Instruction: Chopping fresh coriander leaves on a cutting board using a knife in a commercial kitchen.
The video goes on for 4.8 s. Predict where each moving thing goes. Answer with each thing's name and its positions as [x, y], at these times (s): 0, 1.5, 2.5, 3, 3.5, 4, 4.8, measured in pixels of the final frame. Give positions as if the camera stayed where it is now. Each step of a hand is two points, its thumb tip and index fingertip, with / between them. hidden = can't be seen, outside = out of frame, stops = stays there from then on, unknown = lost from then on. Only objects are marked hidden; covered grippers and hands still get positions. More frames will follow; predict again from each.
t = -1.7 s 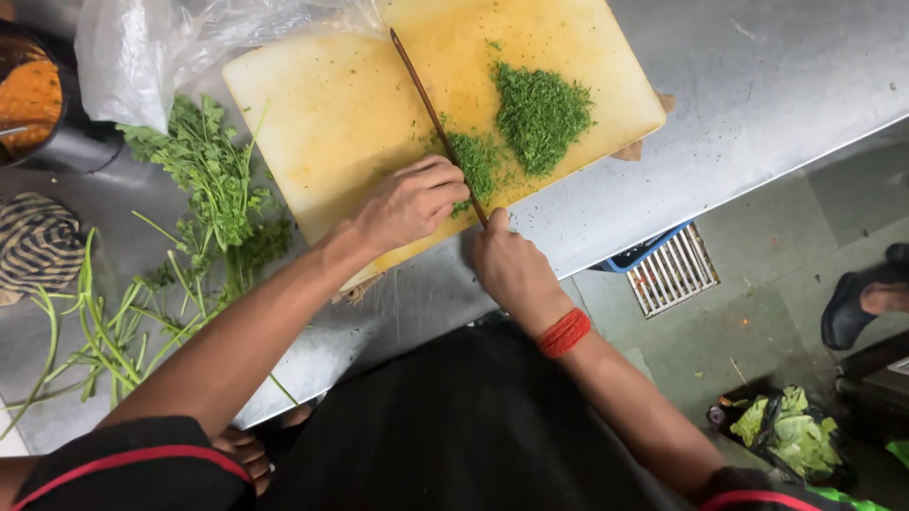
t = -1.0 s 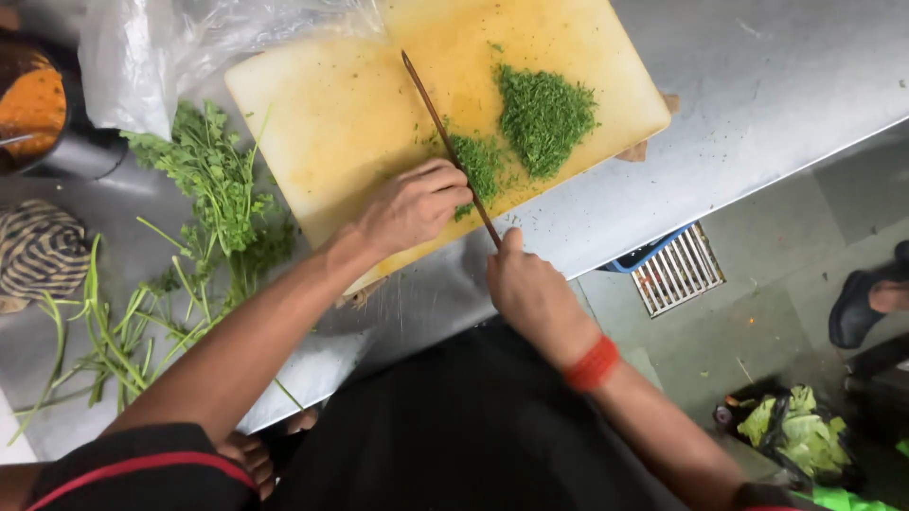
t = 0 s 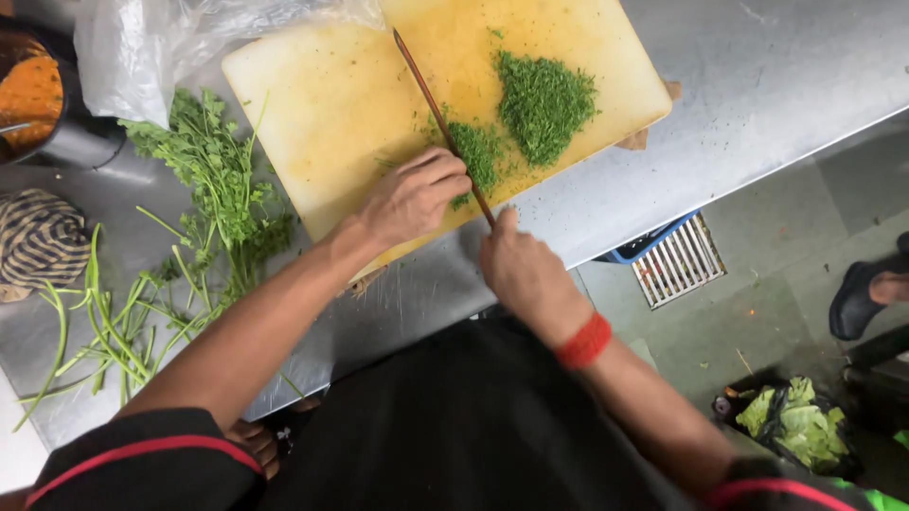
long knife with red spine and wooden handle: [450, 142] [477, 89] [485, 89] [471, 97] [483, 148] [488, 115] [444, 155]
small bunch of coriander leaves: [459, 179] [441, 186] [445, 194] [445, 195] [446, 190] [455, 197] [452, 200]
left hand: [449, 191]/[465, 186] [444, 191]/[440, 174] [437, 196]/[445, 196] [452, 213]/[446, 192] [447, 197]/[449, 192] [446, 200]/[453, 187] [448, 205]/[461, 190]
right hand: [482, 241]/[505, 237] [455, 189]/[471, 172] [463, 188]/[474, 171] [462, 188]/[473, 178] [500, 216]/[508, 213] [471, 200]/[482, 188] [476, 236]/[497, 233]

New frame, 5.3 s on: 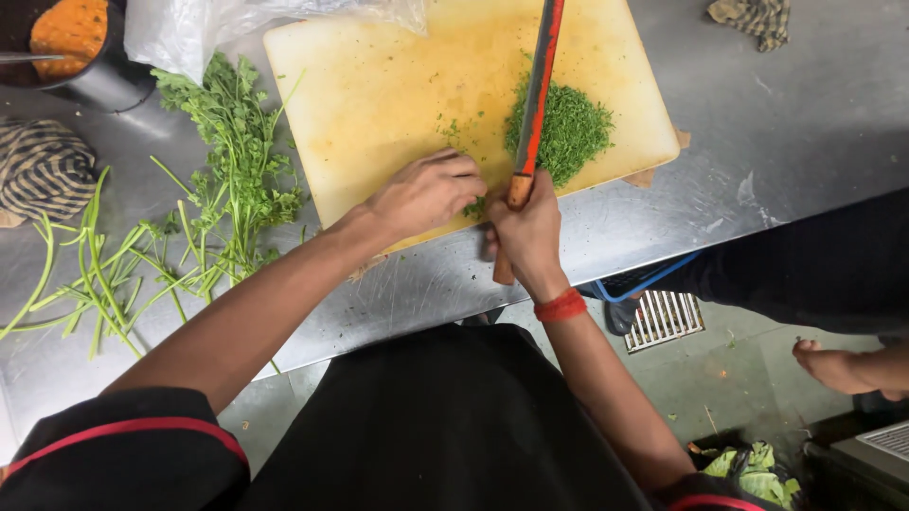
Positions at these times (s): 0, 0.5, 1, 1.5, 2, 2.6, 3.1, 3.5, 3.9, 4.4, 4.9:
long knife with red spine and wooden handle: [531, 131] [519, 116] [530, 122] [487, 169] [484, 164] [478, 155] [485, 167] [471, 139] [483, 164] [471, 139] [485, 166]
small bunch of coriander leaves: [474, 203] [473, 200] [476, 197] [476, 194] [478, 191] stops
right hand: [493, 200]/[508, 189] [488, 192]/[504, 176] [502, 193]/[516, 189] [506, 258]/[530, 262] [505, 253]/[528, 253] [504, 249]/[526, 249] [509, 252]/[531, 252] [502, 242]/[523, 239] [506, 249]/[529, 246] [494, 235]/[514, 238] [508, 252]/[532, 251]

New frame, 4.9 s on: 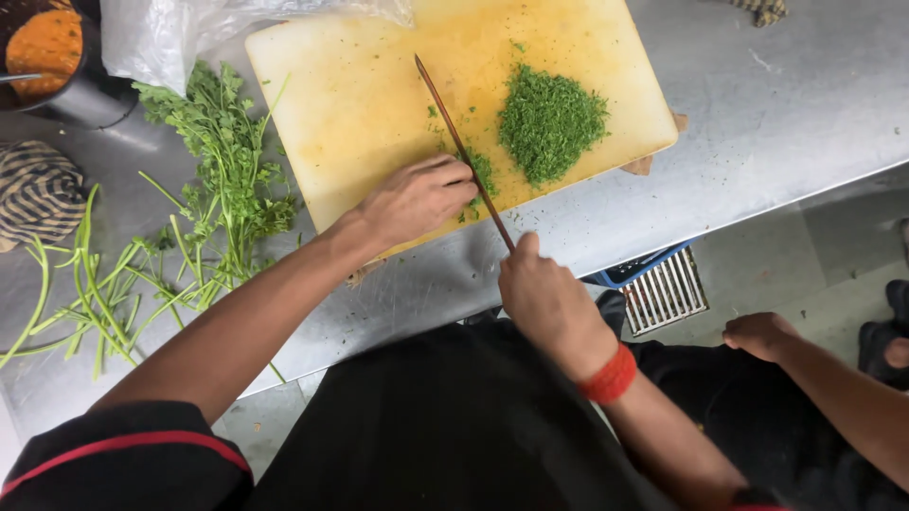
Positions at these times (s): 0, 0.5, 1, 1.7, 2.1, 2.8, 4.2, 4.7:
long knife with red spine and wooden handle: [473, 172] [403, 186] [456, 159] [458, 161] [451, 156] [510, 139] [433, 87] [434, 80]
small bunch of coriander leaves: [469, 192] [416, 221] [464, 195] [463, 188] [461, 194] [453, 198] [450, 182] [446, 175]
left hand: [464, 205]/[471, 196] [411, 235]/[419, 225] [460, 210]/[472, 200] [457, 209]/[467, 200] [459, 208]/[466, 202] [458, 201]/[454, 198] [441, 196]/[450, 196] [438, 190]/[448, 189]
right hand: [501, 255]/[525, 253] [437, 275]/[451, 268] [493, 250]/[511, 247] [490, 255]/[514, 251] [484, 252]/[503, 253] [500, 206]/[516, 219] [451, 154]/[463, 136] [451, 151]/[459, 129]

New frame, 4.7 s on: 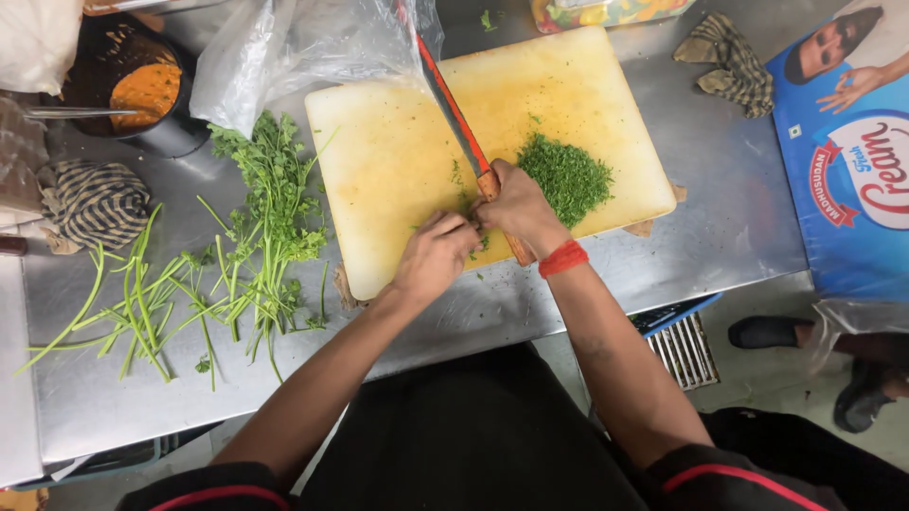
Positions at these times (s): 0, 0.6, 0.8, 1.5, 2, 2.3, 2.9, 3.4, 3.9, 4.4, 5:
long knife with red spine and wooden handle: [470, 146] [508, 169] [497, 170] [487, 207] [488, 223] [482, 216] [491, 228] [478, 202] [481, 204] [486, 218] [478, 203]
small bunch of coriander leaves: [473, 231] [474, 250] [472, 252] [485, 252] [489, 253] [490, 250] [489, 248] stops
left hand: [464, 245]/[474, 245] [468, 251]/[479, 241] [469, 262]/[477, 246] [484, 258]/[489, 252] stops
right hand: [480, 210]/[489, 190] [488, 245]/[498, 231] [486, 249]/[498, 234] [504, 287]/[522, 288] [511, 309]/[529, 308] [509, 304]/[525, 302] [516, 313]/[537, 312] [501, 290]/[519, 287] [509, 296]/[524, 298] [510, 307]/[528, 303] [502, 290]/[520, 289]

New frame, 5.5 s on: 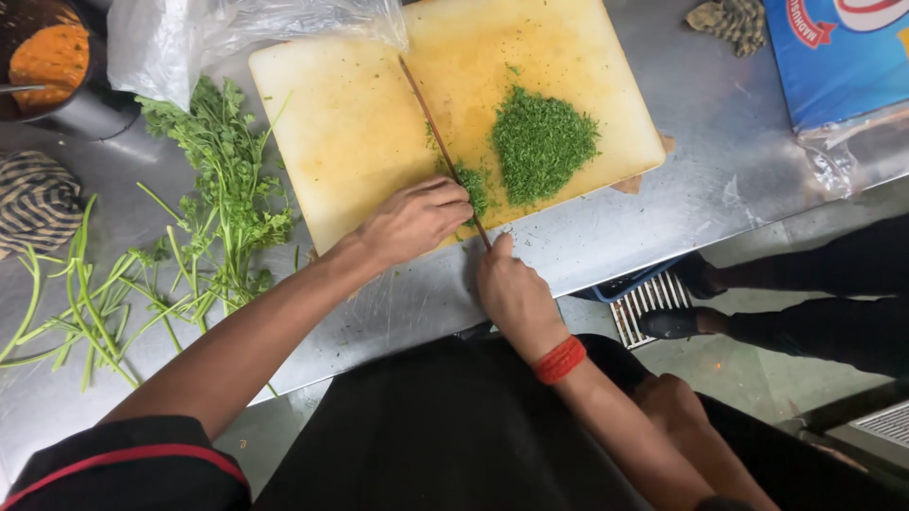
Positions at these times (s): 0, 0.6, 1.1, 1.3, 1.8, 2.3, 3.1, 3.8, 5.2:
long knife with red spine and wooden handle: [452, 169] [457, 166] [483, 146] [484, 132] [492, 150] [506, 190] [454, 169] [450, 167] [461, 169]
right hand: [490, 262]/[507, 259] [490, 252]/[507, 248] [480, 236]/[502, 224] [475, 221]/[492, 203] [486, 233]/[494, 225] [511, 255]/[523, 267] [494, 275]/[502, 275] [483, 259]/[499, 260] [496, 267]/[514, 263]

